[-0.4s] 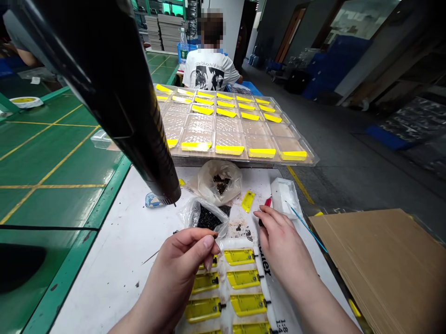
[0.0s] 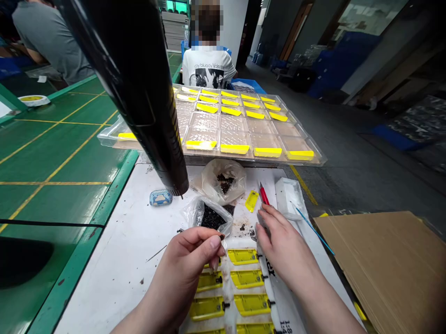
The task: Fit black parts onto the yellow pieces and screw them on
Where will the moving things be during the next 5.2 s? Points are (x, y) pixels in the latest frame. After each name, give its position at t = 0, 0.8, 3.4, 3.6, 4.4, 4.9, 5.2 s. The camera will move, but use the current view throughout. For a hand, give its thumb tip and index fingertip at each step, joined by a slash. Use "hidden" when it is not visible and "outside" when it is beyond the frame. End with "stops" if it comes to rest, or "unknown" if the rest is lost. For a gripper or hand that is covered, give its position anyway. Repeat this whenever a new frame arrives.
small black plastic part: (222, 238) (237, 254) (231, 260) (232, 263) (234, 250) (235, 302) (223, 310)
left hand: (223, 236)/(222, 248) (239, 253)/(238, 262) (232, 267)/(228, 265) (235, 261)/(228, 266) (233, 253)/(232, 255) (201, 287)/(205, 289) outside
right hand: (261, 224)/(256, 212) (244, 265)/(237, 252) unknown

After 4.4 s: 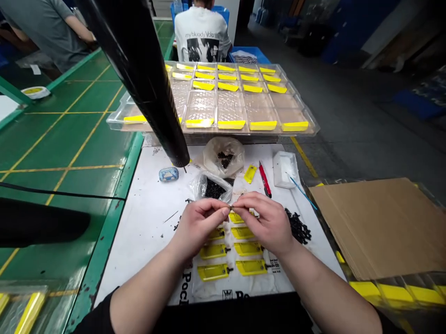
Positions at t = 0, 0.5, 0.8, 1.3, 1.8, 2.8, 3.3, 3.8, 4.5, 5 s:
small black plastic part: (231, 207) (234, 245) (226, 252) (224, 252) (222, 251) (223, 251) (227, 250) (227, 250) (224, 254) (213, 266)
left hand: (231, 209)/(230, 212) (206, 232)/(210, 233) (210, 271)/(212, 266) (214, 274)/(214, 268) (212, 272)/(215, 269) (206, 271)/(211, 265) (217, 273)/(220, 266) (217, 274)/(220, 269) (219, 276)/(220, 269) (201, 272)/(207, 269)
right hand: (239, 208)/(234, 207) (242, 250)/(237, 248) (235, 259)/(230, 256) (229, 255)/(225, 251) (228, 253)/(224, 250) (232, 257)/(224, 249) (233, 252)/(231, 250) (234, 250)/(229, 249) (232, 260)/(224, 253) (226, 272)/(220, 270)

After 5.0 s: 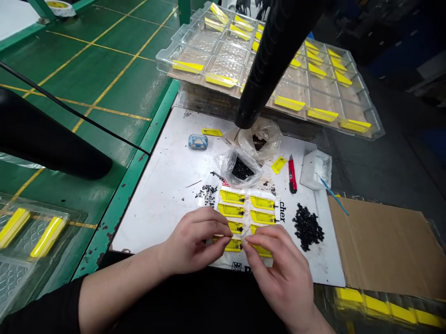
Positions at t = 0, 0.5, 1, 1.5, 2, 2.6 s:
small black plastic part: (238, 238) (224, 237) (233, 242) (240, 248) stops
left hand: (228, 240)/(235, 238) (226, 233)/(225, 238) (231, 252)/(234, 245) (237, 255)/(231, 251) stops
right hand: (250, 246)/(249, 243) (231, 240)/(228, 236) (244, 246)/(235, 241) (247, 250)/(242, 247) stops

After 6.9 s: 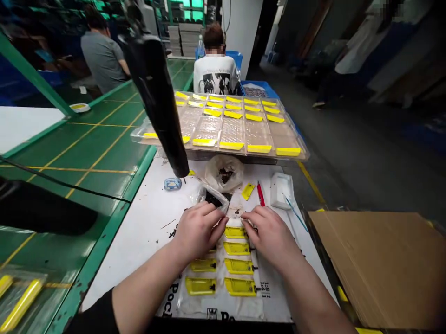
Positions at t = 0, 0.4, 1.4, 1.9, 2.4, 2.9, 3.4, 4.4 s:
small black plastic part: (238, 212) (237, 211) (235, 220) (229, 224) (231, 228) (230, 230) (229, 227) (229, 236)
left hand: (225, 220)/(222, 223) (227, 228)/(225, 233) (227, 222)/(229, 234) (231, 227)/(230, 234) (231, 232)/(231, 230) (232, 235)/(233, 232) (229, 231)/(226, 229) (231, 239)/(231, 238)
right hand: (245, 219)/(240, 218) (243, 213)/(239, 214) (242, 222)/(236, 218) (235, 227)/(231, 225) (234, 229)/(234, 231) (233, 232)/(232, 235) (234, 229)/(231, 227) (229, 243)/(227, 232)

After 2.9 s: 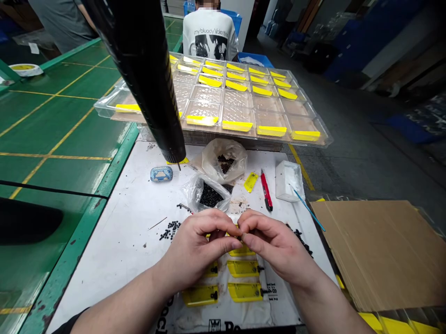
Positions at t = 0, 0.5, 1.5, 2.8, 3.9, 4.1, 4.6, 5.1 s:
small black plastic part: (239, 236) (237, 232) (239, 244) (239, 237) (269, 245) (275, 216) (304, 276) (263, 227)
left hand: (243, 242)/(244, 238) (239, 237)/(235, 234) (244, 250)/(240, 245) (241, 238)/(237, 243) (240, 245)/(232, 251) (232, 236)/(227, 245) (230, 234)/(231, 234) (235, 236)/(235, 237)
right hand: (244, 238)/(241, 240) (244, 233)/(239, 231) (240, 254)/(238, 241) (249, 242)/(241, 238) (279, 247)/(278, 234) (283, 224)/(286, 215) (314, 280)/(303, 272) (266, 231)/(261, 231)

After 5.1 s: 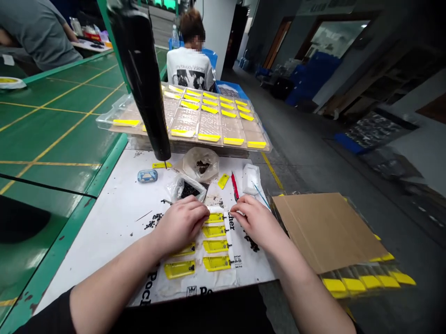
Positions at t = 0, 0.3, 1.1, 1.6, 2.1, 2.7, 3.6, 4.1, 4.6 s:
small black plastic part: (230, 212) (227, 213) (221, 219) stops
left hand: (207, 217)/(208, 220) (215, 232)/(219, 233) (212, 234)/(215, 232) stops
right hand: (231, 215)/(229, 216) (230, 215)/(227, 215) (226, 220)/(222, 220) stops

